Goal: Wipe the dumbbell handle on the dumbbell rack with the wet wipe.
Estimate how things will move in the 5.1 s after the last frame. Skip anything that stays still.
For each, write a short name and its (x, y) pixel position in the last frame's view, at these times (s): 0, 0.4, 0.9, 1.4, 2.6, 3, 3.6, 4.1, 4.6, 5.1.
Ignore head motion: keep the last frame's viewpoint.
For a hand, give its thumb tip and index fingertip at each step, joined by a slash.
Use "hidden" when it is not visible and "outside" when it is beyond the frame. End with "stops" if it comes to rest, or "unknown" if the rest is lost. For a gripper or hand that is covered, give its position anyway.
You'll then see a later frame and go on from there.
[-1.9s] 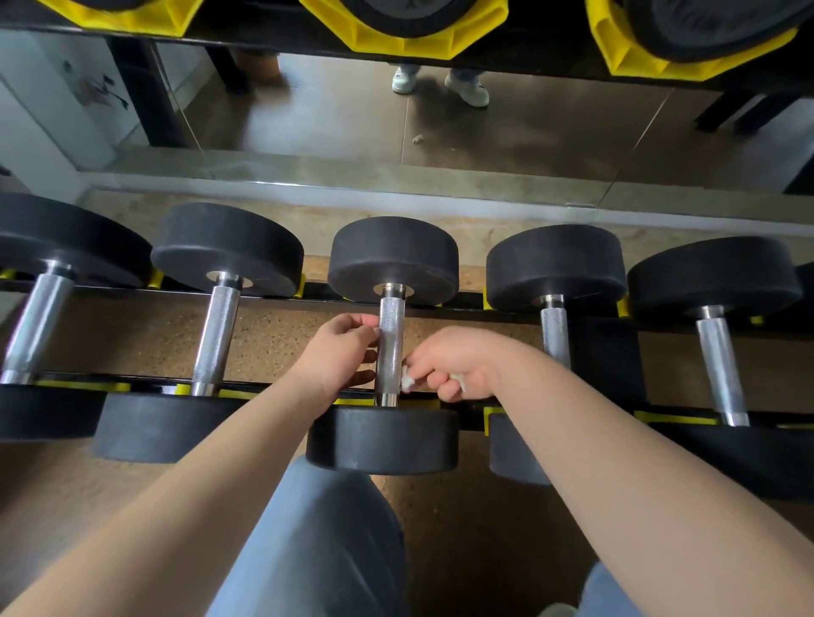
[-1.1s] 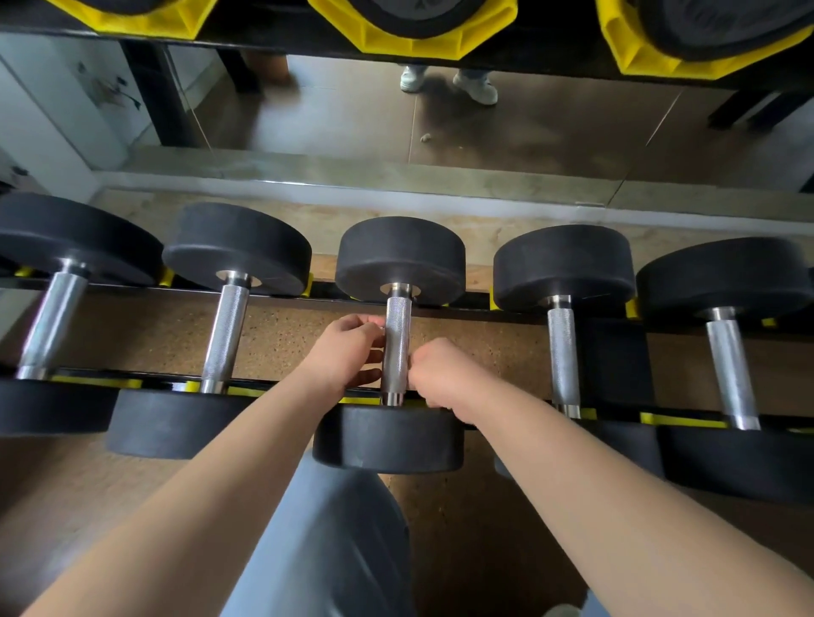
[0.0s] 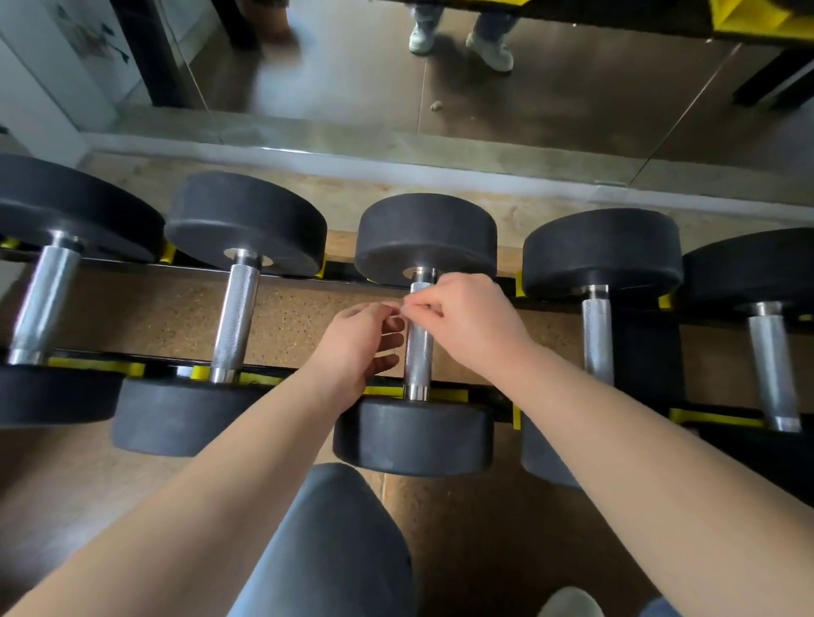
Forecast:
small white wet wipe: (399, 308) (289, 307) (226, 279) (228, 277) (229, 280) (211, 320) (208, 305) (249, 309) (262, 337) (258, 336)
left hand: (389, 308)/(401, 306) (269, 264)/(281, 267) (212, 282)/(235, 283) (201, 267)/(227, 291) (225, 316)/(248, 299) (199, 326)/(247, 298) (196, 328)/(235, 300) (195, 327)/(240, 299) (195, 325)/(230, 301) (193, 323)/(228, 299)
right hand: (403, 304)/(398, 309) (285, 298)/(284, 296) (224, 277)/(225, 266) (222, 274)/(224, 270) (231, 280)/(236, 281) (209, 319)/(208, 322) (210, 304)/(210, 304) (251, 315)/(249, 310) (262, 344)/(258, 343) (264, 351)/(255, 350)

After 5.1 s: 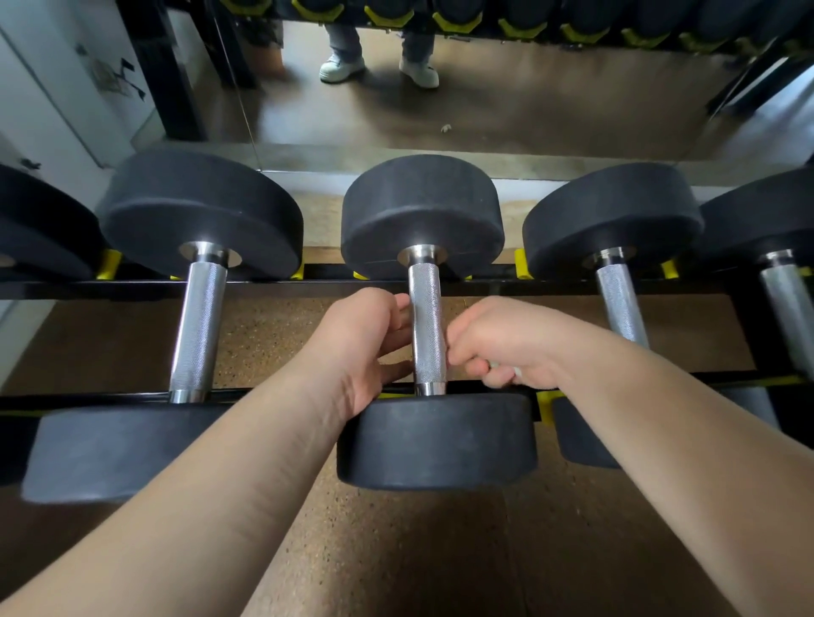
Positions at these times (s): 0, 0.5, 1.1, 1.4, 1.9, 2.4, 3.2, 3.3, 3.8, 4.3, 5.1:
small white wet wipe: (447, 345) (446, 342) (445, 285) (450, 354) (441, 346) (437, 356) (414, 370) (410, 327) (406, 357) (406, 362) (405, 369)
left hand: (386, 335)/(414, 305) (392, 314)/(418, 294) (392, 309)/(422, 286) (393, 306)/(415, 292) (383, 301)/(412, 284) (394, 306)/(424, 298) (409, 378)/(410, 365) (411, 344)/(416, 333) (401, 358)/(430, 353) (412, 336)/(437, 328) (385, 379)/(426, 373)
right hand: (453, 362)/(440, 363) (452, 354)/(446, 355) (447, 299)/(438, 287) (453, 365)/(444, 361) (434, 341)/(443, 334) (434, 352)/(434, 350) (452, 295)/(433, 269) (452, 295)/(433, 272) (457, 313)/(439, 283) (451, 292)/(438, 277) (464, 328)/(448, 310)

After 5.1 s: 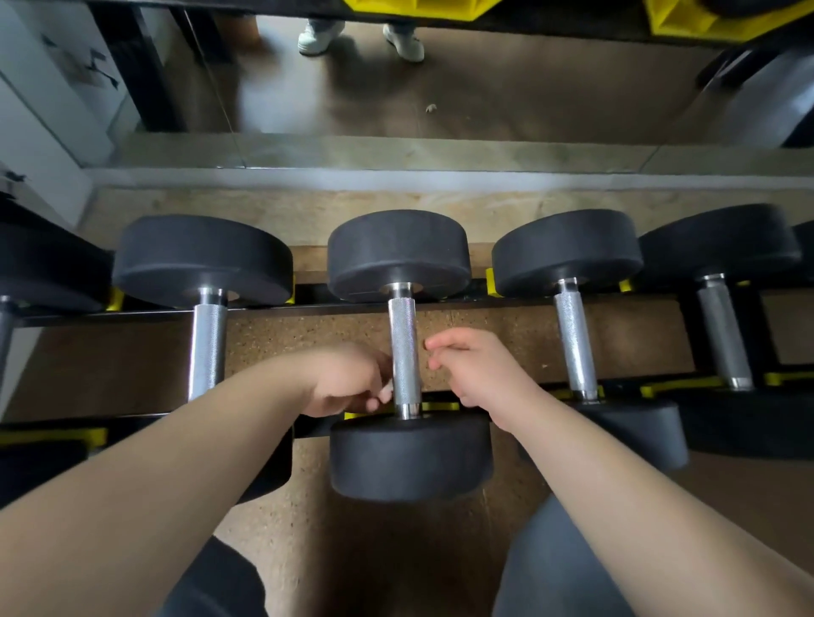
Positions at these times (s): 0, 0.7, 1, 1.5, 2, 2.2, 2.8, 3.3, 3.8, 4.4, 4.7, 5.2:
small white wet wipe: (387, 388) (387, 367) (399, 350) (422, 317) (268, 308) (199, 313) (200, 337) (186, 381) (176, 429) (218, 354) (225, 415) (230, 414)
left hand: (369, 397)/(405, 391) (385, 379)/(403, 365) (388, 371)/(397, 361) (386, 367)/(400, 356) (257, 313)/(257, 300) (188, 316)/(184, 318) (190, 345)/(183, 345) (172, 350)/(193, 335) (164, 362)/(192, 338) (160, 370)/(193, 347) stops
right hand: (436, 354)/(422, 341) (425, 369)/(401, 361) (425, 358)/(413, 349) (425, 330)/(421, 316) (271, 314)/(273, 304) (202, 309)/(204, 303) (202, 334)/(201, 337) (168, 377)/(179, 384) (172, 429)/(185, 430) (224, 349)/(223, 359) (237, 403)/(236, 415) (239, 416)/(229, 422)

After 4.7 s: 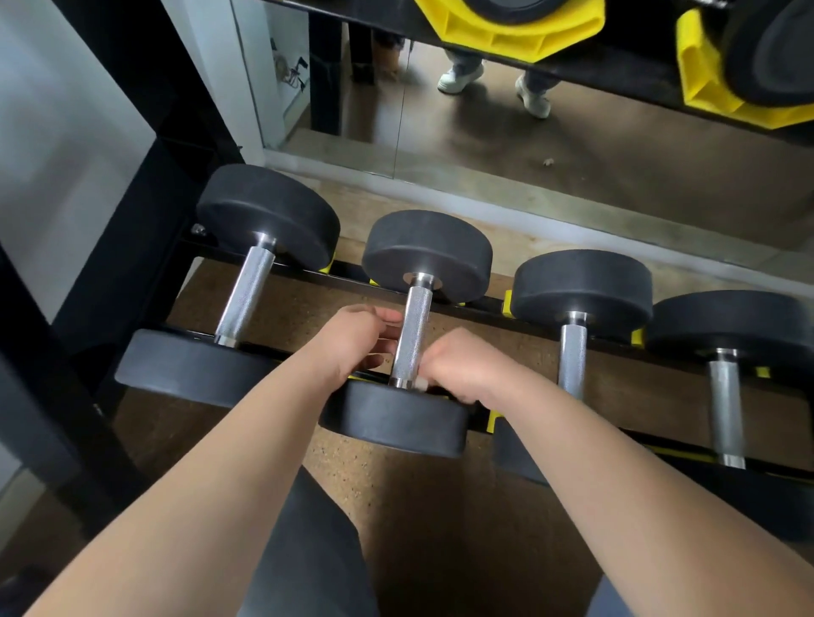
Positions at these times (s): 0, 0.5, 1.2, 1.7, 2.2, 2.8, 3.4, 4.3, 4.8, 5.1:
small white wet wipe: (421, 382) (424, 383) (428, 314) (421, 307) (396, 323) (422, 359) (403, 350) hidden hidden hidden
left hand: (377, 331)/(402, 321) (373, 331)/(400, 322) (367, 330)/(394, 320) (419, 310)/(431, 306) (393, 335)/(400, 339) (406, 364)/(414, 361) (396, 355)/(396, 349) (403, 350)/(420, 362) (407, 342)/(424, 343) (397, 350)/(415, 354)
right hand: (433, 375)/(430, 384) (430, 386)/(422, 388) (430, 331)/(416, 326) (421, 306)/(421, 300) (444, 307)/(427, 305) (432, 313)/(428, 313) (430, 316)/(429, 315) (431, 315)/(430, 311) (435, 312)/(430, 315) (434, 313)/(428, 318)

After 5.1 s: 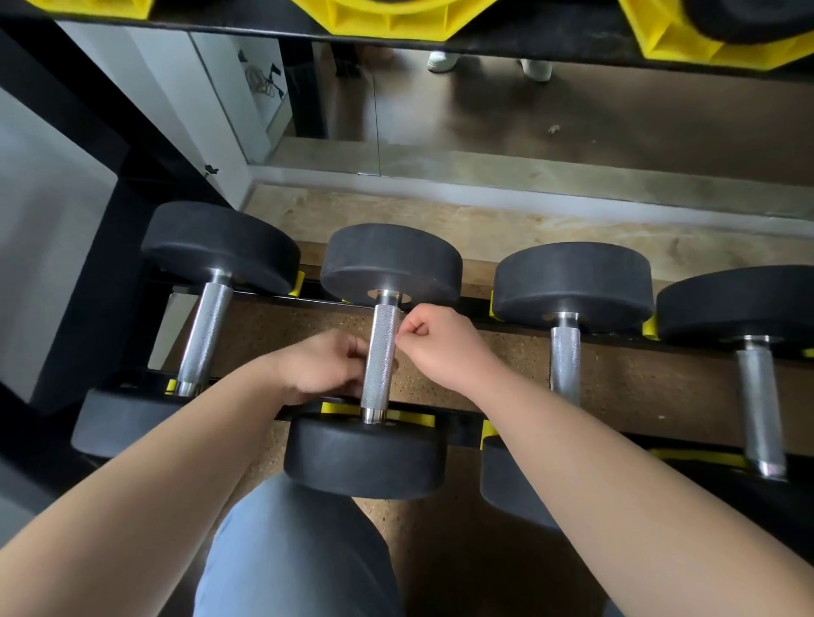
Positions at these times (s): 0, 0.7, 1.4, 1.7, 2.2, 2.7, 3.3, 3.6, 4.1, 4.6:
small white wet wipe: hidden (362, 387) (387, 331) (378, 396) (375, 361) (218, 351) (180, 349) (196, 337) hidden hidden
left hand: (371, 374)/(390, 376) (362, 394)/(366, 390) (392, 337)/(380, 332) (383, 400)/(372, 391) (379, 361)/(368, 361) (224, 351)/(222, 334) (139, 351)/(155, 308) (139, 343)/(149, 312) (149, 349)/(169, 324) (143, 340)/(173, 319)
right hand: (401, 333)/(394, 339) (402, 335)/(396, 342) (397, 335)/(396, 340) (400, 328)/(398, 328) (408, 317)/(401, 323) (218, 352)/(209, 343) (185, 344)/(176, 338) (195, 338)/(195, 337) (188, 358)/(186, 367) (202, 344)/(201, 347)

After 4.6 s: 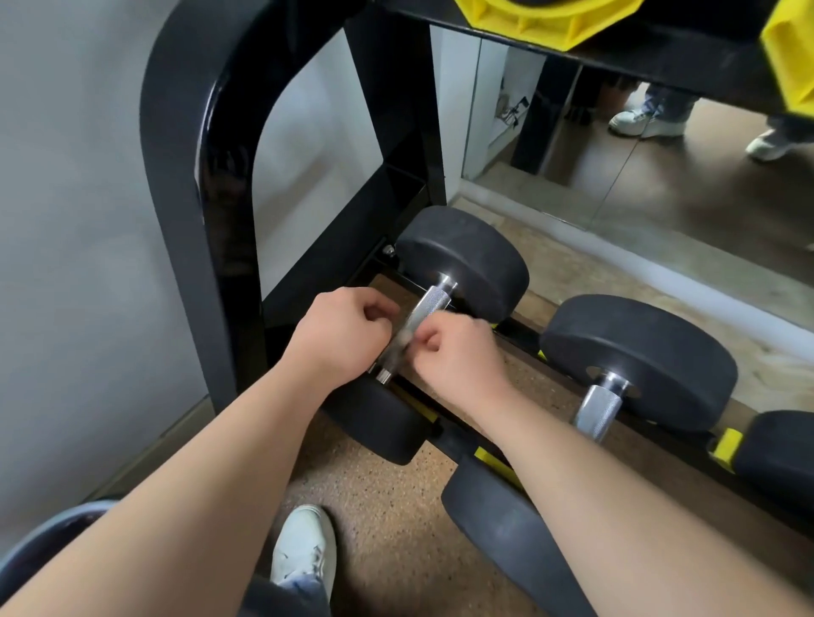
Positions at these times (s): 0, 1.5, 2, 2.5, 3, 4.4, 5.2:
small white wet wipe: hidden (426, 308) (418, 336) (410, 364) (428, 344) (425, 343) (418, 307)
left hand: (376, 318)/(402, 309) (375, 309)/(395, 310) (372, 307)/(394, 312) (374, 312)/(394, 319) (374, 305)/(392, 319) (377, 307)/(393, 321) (421, 312)/(427, 305)
right hand: (412, 341)/(413, 345) (424, 308)/(430, 311) (431, 322)/(431, 342) (421, 356)/(408, 366) (439, 343)/(424, 342) (426, 349)/(417, 344) (422, 316)/(419, 300)

